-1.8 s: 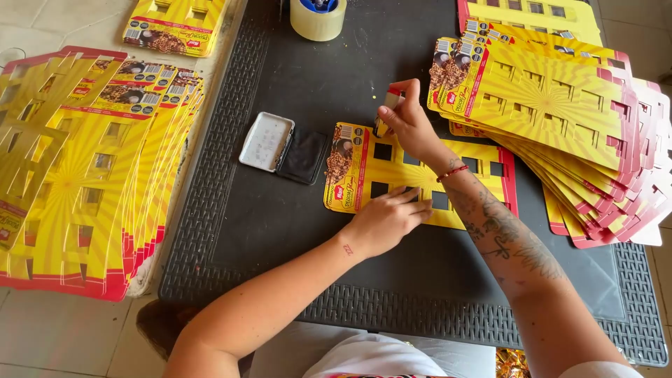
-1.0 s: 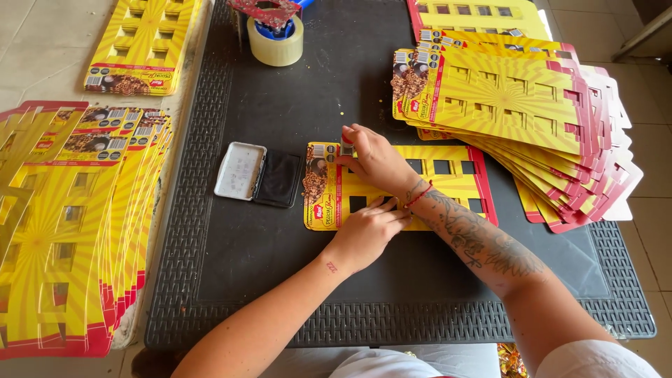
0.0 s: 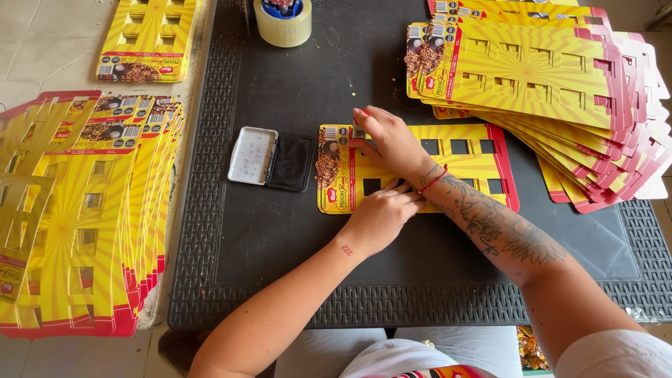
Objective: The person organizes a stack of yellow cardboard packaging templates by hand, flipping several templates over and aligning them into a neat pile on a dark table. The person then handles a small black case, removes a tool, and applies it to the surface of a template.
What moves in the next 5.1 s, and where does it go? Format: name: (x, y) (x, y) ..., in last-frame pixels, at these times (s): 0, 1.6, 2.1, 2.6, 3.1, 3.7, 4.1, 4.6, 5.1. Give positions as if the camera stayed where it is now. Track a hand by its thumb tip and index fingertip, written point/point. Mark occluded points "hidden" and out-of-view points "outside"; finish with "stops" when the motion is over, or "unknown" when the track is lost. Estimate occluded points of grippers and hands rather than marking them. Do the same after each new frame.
date stamp with red knob: (359, 127) hidden hidden hidden (316, 132) (292, 159) (346, 98) (367, 109) (361, 127)
yellow cardboard template: (417, 169) (454, 176) (529, 62) (524, 80) stops
left hand: (414, 211)/(420, 207) (414, 222)/(442, 190) (512, 98)/(525, 85) (419, 214)/(425, 181) (310, 206)/(259, 130) (308, 200)/(239, 127) (349, 206)/(338, 164) (370, 214)/(375, 199) (370, 215)/(374, 198)

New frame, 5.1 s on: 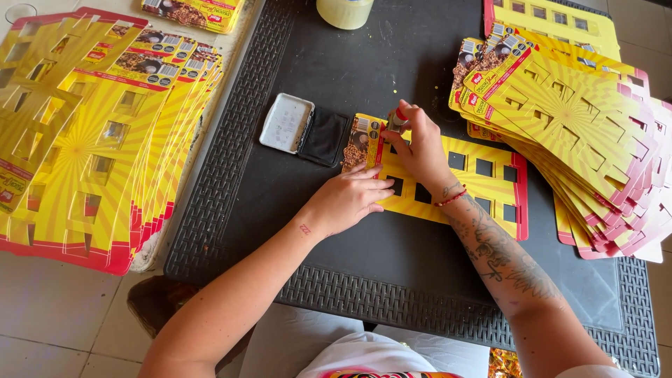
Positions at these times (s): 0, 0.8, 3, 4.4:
date stamp with red knob: (398, 120) (399, 121) outside (409, 100)
left hand: (383, 208)/(391, 193) (383, 208)/(391, 192) (440, 232)/(450, 204) (437, 221)/(447, 206)
right hand: (385, 132)/(400, 108) (385, 134)/(402, 109) outside (400, 101)/(419, 72)

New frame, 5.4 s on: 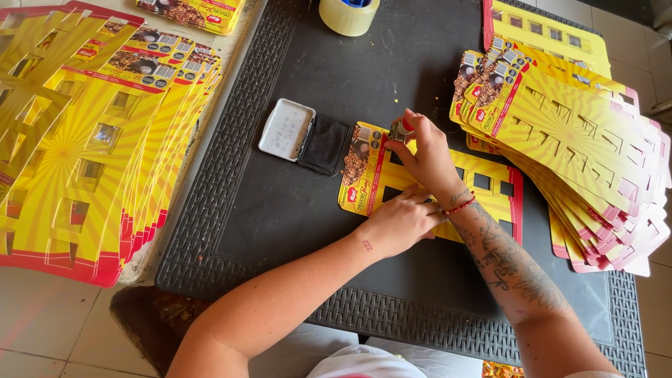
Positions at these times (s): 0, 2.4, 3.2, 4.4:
date stamp with red knob: (401, 128) outside (351, 119) (408, 116)
left hand: (434, 235)/(444, 218) (466, 205)/(490, 178) (329, 186)/(318, 91) (384, 221)/(383, 181)
right hand: (388, 142)/(404, 118) outside (333, 134)/(351, 104) (398, 118)/(418, 96)

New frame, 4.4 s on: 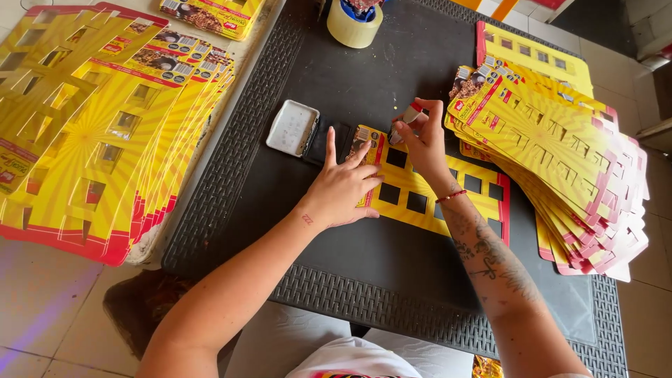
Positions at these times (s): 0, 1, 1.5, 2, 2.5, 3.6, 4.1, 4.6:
date stamp with red knob: (405, 122) (397, 132) (398, 133) (397, 133) (544, 102) outside hidden hidden
yellow cardboard template: (428, 187) (428, 187) (428, 187) (428, 187) (428, 187) (488, 261) (547, 140) (542, 144)
left hand: (381, 217)/(381, 180) (369, 193)/(370, 155) (362, 188)/(371, 140) (361, 187)/(370, 140) (401, 239)/(414, 200) (448, 266)/(458, 257) (533, 165)/(536, 167) (384, 186)/(398, 118)
right hand: (396, 123)/(415, 104) (384, 144)/(401, 122) (385, 145)/(403, 123) (383, 143)/(401, 122) (541, 98)/(581, 96) outside unknown

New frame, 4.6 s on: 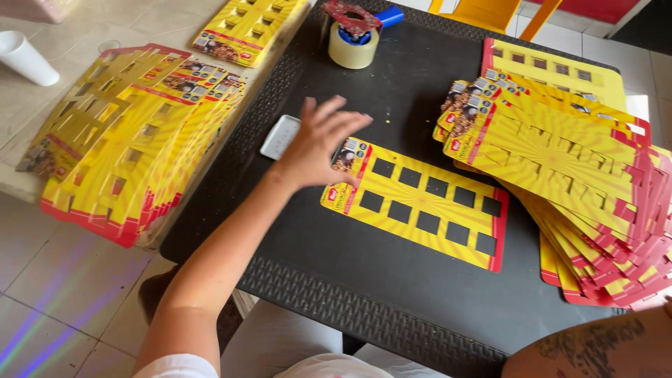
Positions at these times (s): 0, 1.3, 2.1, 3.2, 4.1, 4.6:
date stamp with red knob: hidden (319, 148) (388, 132) (376, 148) (377, 144) (330, 151)
left hand: (361, 190)/(369, 125) (309, 189)/(305, 106) (362, 221)/(359, 172) (357, 216)/(356, 172) (358, 216)/(354, 172) (279, 115)/(285, 104)
right hand: (627, 118)/outside (308, 163)/(319, 129) (378, 133)/(393, 115) (364, 156)/(374, 136) (364, 154)/(382, 132) (311, 158)/(338, 145)

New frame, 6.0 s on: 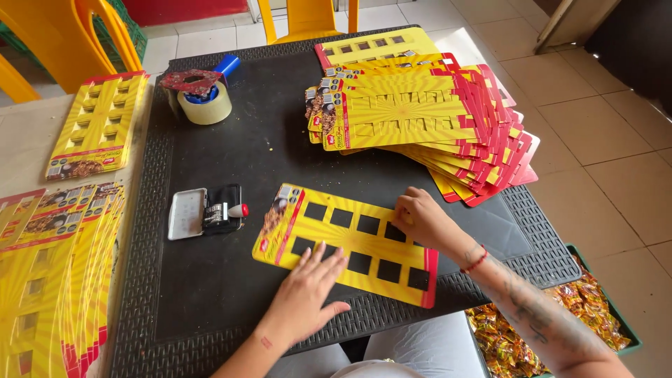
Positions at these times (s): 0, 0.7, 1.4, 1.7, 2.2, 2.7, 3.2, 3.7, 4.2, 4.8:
yellow cardboard template: (349, 243) (405, 265) (399, 96) (395, 108) (386, 117) (383, 131) hidden hidden hidden hidden
fanned stack of yellow cardboard templates: (422, 126) (422, 126) (411, 130) (408, 131) (408, 144) (399, 150) (369, 50) (358, 69) (347, 76) (343, 74)
left hand: (354, 306)/(350, 258) (411, 331)/(417, 328) (396, 162)/(402, 167) (397, 150)/(404, 156) (387, 150)/(382, 166) (377, 189)/(362, 181) (340, 112)/(319, 67) (324, 106)/(256, 50) (312, 107)/(245, 66) (323, 91)/(290, 53)
right hand: (396, 215)/(402, 216) (460, 240)/(446, 223) (414, 51)/(428, 45) (417, 73)/(445, 85) (436, 106)/(449, 104) (445, 122)/(458, 89) (469, 70)/(503, 23) (441, 57)/(441, 19) (473, 83)/(463, 47) (388, 94)/(410, 52)

